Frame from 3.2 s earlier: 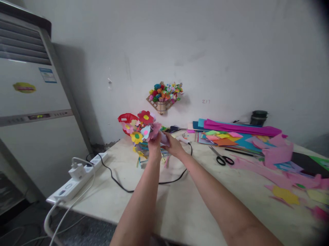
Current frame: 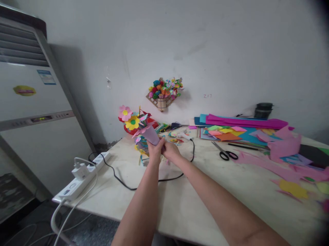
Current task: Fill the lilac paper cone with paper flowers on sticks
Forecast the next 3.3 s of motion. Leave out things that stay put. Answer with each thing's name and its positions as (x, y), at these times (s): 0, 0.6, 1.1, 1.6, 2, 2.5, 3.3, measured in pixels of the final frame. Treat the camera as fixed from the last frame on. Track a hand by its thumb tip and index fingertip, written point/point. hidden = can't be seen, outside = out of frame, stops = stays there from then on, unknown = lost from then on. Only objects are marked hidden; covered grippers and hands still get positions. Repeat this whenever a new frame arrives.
lilac paper cone with paper flowers: (151, 136) (148, 136) (147, 138) (144, 139) (132, 139) (121, 138) (130, 137)
pink paper flower with yellow center: (125, 113) (129, 109) (132, 105) (136, 105) (116, 106) (89, 108) (114, 114)
light blue paper flower with pink center: hidden hidden hidden hidden (130, 121) (112, 120) (134, 125)
bunch of paper flowers on blue sticks: hidden (159, 144) (162, 145) (158, 144) (151, 143) (153, 143) (154, 144)
left hand: (163, 138)/(155, 138) (155, 139)/(154, 140) (151, 138)/(150, 139) (148, 140)/(146, 138) (135, 137)/(134, 138) (125, 136)/(125, 139) (139, 138)/(129, 136)
right hand: (160, 148)/(159, 142) (166, 150)/(162, 149) (173, 148)/(170, 147) (169, 150)/(166, 149) (163, 149)/(159, 149) (153, 160)/(153, 159) (166, 145)/(167, 146)

